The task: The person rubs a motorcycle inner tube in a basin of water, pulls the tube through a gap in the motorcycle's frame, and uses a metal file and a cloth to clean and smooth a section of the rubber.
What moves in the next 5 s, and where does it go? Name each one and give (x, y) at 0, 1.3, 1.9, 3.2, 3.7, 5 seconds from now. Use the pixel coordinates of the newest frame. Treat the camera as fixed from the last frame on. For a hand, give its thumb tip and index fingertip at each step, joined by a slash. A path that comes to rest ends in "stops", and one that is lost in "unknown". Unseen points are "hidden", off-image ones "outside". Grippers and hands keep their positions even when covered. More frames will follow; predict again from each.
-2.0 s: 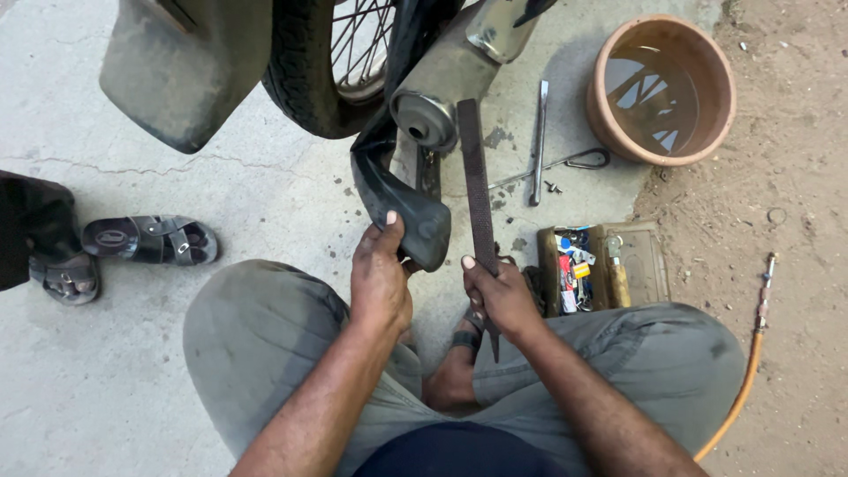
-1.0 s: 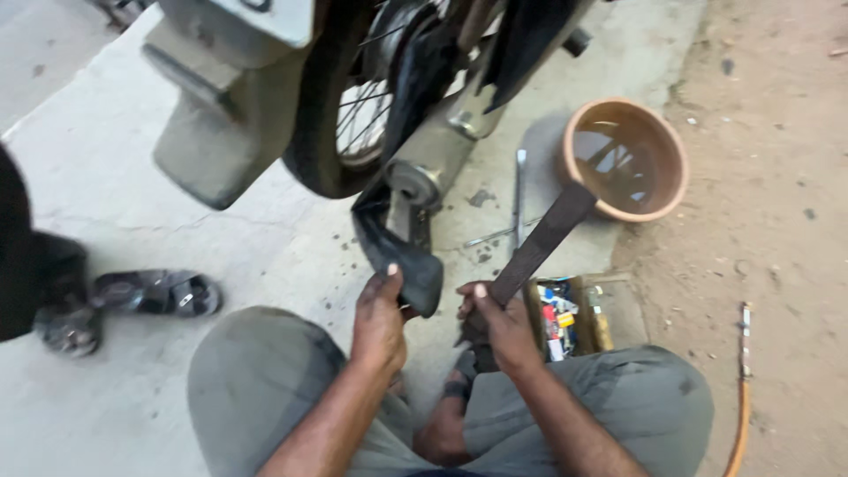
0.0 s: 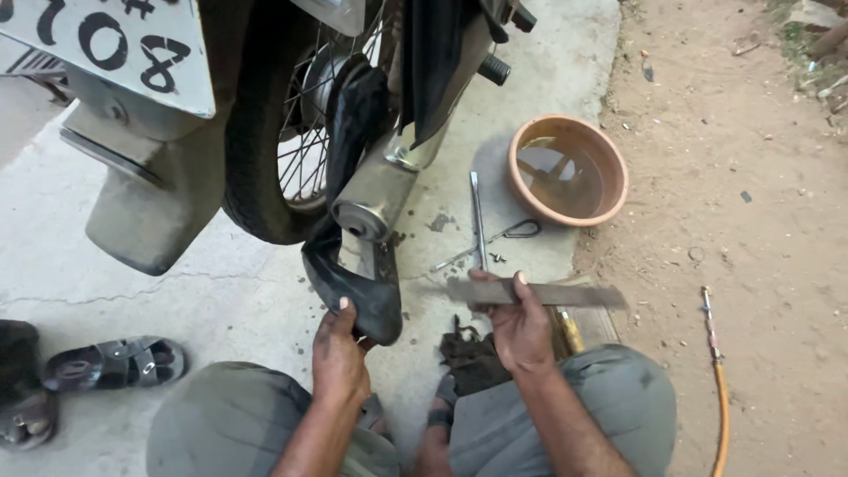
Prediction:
long flat metal file: (533, 293) (437, 313) hidden (570, 228) (416, 294) (456, 283)
left hand: (345, 301)/(359, 298) (338, 301)/(354, 298) (340, 301)/(354, 297) (343, 297)/(362, 294) (338, 294)/(360, 294) (386, 327)/(365, 286)
right hand: (525, 277)/(493, 277) (419, 334)/(422, 345) (504, 281)/(484, 280) (511, 287)/(494, 315) (427, 345)/(442, 365) (440, 316)/(443, 339)

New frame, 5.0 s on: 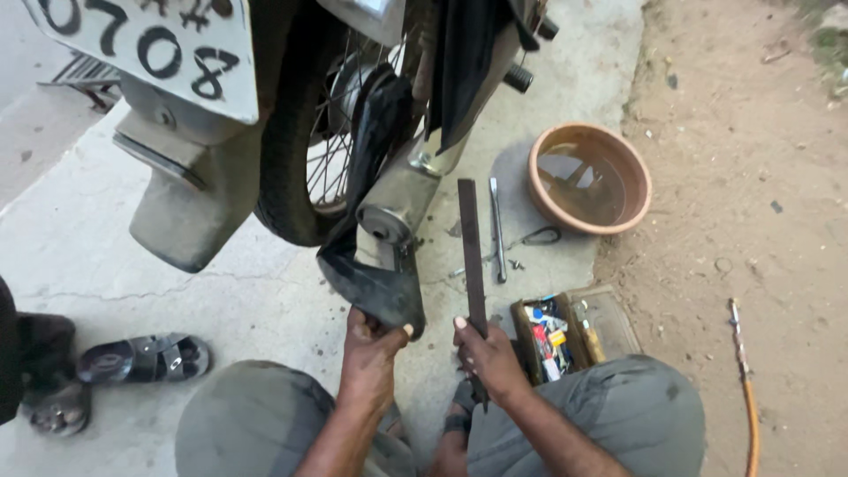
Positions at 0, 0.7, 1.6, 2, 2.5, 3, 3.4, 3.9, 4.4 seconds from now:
long flat metal file: (476, 289) (497, 266) (535, 257) (516, 257) (458, 321) (534, 282) (583, 263) (559, 327) (571, 306)
black rubber inner tube: (366, 285) (395, 305) (396, 306) (389, 302) (368, 282) (361, 280) (363, 284) stops
left hand: (407, 330)/(386, 290) (442, 355)/(441, 336) (440, 354)/(434, 324) (422, 337)/(420, 317) (360, 302)/(382, 298) (345, 295)/(367, 293) (345, 295)/(366, 292) (346, 296)/(369, 295) (352, 298)/(372, 298)
right hand: (460, 321)/(462, 344) (466, 315)/(458, 317) (471, 322)/(470, 319) (466, 323)/(459, 314) (454, 331)/(454, 321) (543, 275)/(513, 274) (521, 282)/(512, 280) (494, 298)/(493, 277) (518, 285)/(504, 279)

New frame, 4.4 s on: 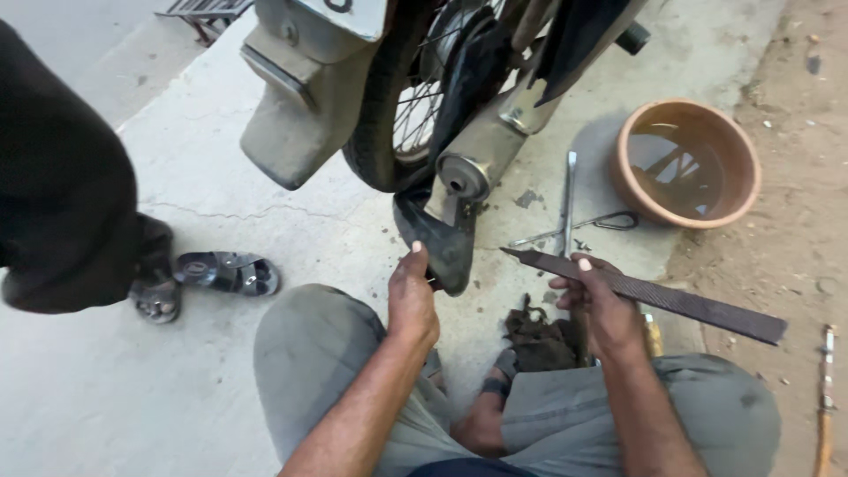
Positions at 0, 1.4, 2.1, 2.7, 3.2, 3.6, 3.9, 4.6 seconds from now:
long flat metal file: (643, 293) (589, 310) (598, 308) (574, 311) (572, 307) (604, 320) (597, 334) (562, 293)
right hand: (588, 262)/(572, 255) (553, 282)/(555, 245) (546, 286)/(542, 264) (547, 289)/(556, 252) (545, 280)/(553, 246) (569, 287)/(570, 256) (565, 299)/(563, 270) (533, 291)/(524, 302)

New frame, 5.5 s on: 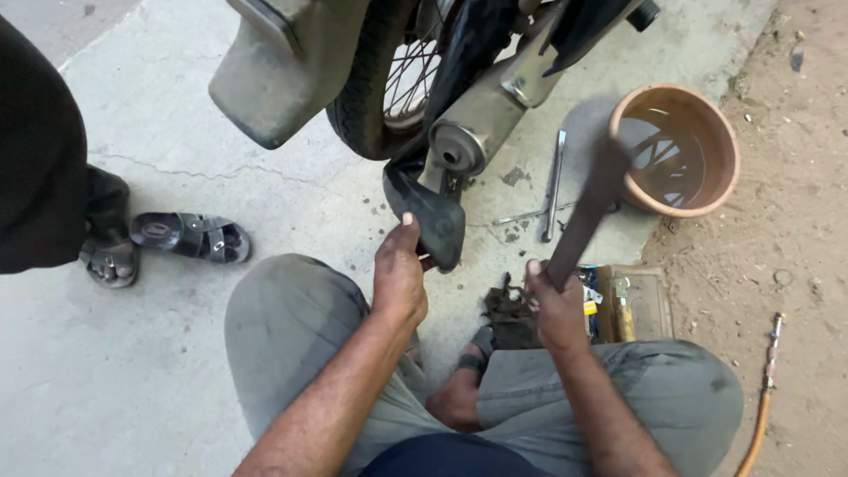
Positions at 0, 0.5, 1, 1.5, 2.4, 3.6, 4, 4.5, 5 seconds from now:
long flat metal file: (579, 232) (502, 252) (489, 245) (487, 247) (493, 246) (635, 353) (589, 364) (580, 362) (576, 362)
right hand: (534, 269)/(529, 284) (485, 279)/(490, 299) (478, 279)/(487, 303) (476, 282)/(481, 303) (478, 282)/(487, 306) (521, 290)/(508, 278) (511, 297)/(508, 274) (506, 297)/(503, 273) (502, 298)/(499, 274)

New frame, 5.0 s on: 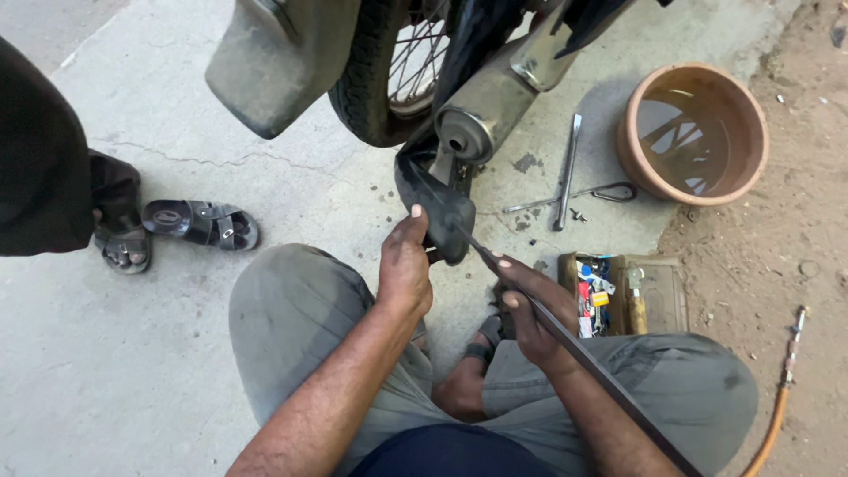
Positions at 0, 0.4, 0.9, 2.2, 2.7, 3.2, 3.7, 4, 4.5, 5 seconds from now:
long flat metal file: (583, 358) (576, 351) (659, 351) (585, 360) (622, 265) (659, 360) (511, 248) (493, 254) (481, 252) (551, 227)
right hand: (509, 291)/(506, 266) (503, 285)/(502, 262) (522, 289)/(516, 284) (506, 285)/(505, 269) (515, 281)/(510, 283) (535, 287)/(522, 285) (501, 284)/(496, 278) (494, 280)/(479, 283) (482, 280)/(476, 291) (536, 278)/(521, 277)

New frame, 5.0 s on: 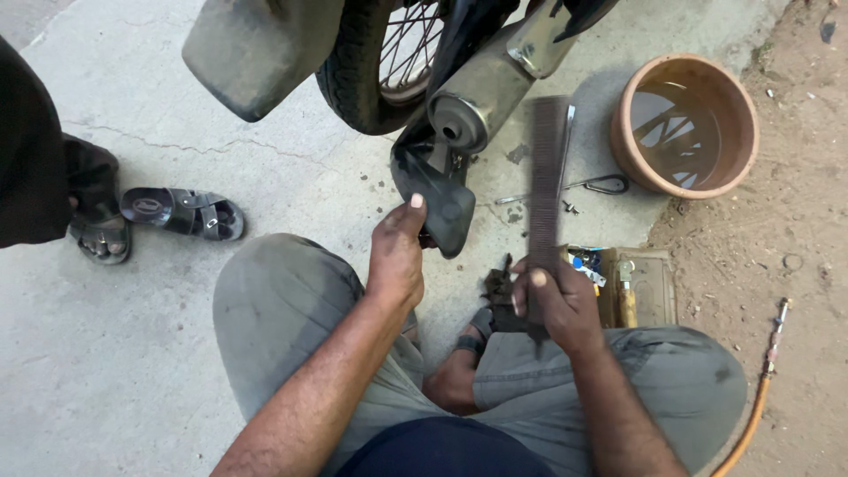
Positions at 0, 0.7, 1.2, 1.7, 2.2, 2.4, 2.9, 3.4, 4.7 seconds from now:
long flat metal file: (545, 219) (623, 310) (636, 324) (593, 247) (610, 248) (567, 233) (571, 186) (581, 193) (579, 203)
black rubber inner tube: (429, 191) (426, 190) (427, 190) (427, 192) (426, 192) (430, 193) (458, 223) (457, 232) (441, 231)
left hand: (419, 201)/(436, 207) (425, 203)/(439, 208) (424, 207)/(439, 211) (420, 205)/(435, 209) (421, 203)/(436, 207) (426, 206)/(443, 210) (483, 265)/(493, 264) (495, 297)/(496, 275) (491, 300)/(498, 273)
right hand: (529, 270)/(514, 269) (569, 266)/(565, 247) (565, 277)/(555, 263) (569, 244)/(558, 244) (589, 241)/(574, 237) (536, 254)/(521, 250) (522, 243)/(515, 249) (519, 252)/(516, 260) (516, 252)/(512, 262)

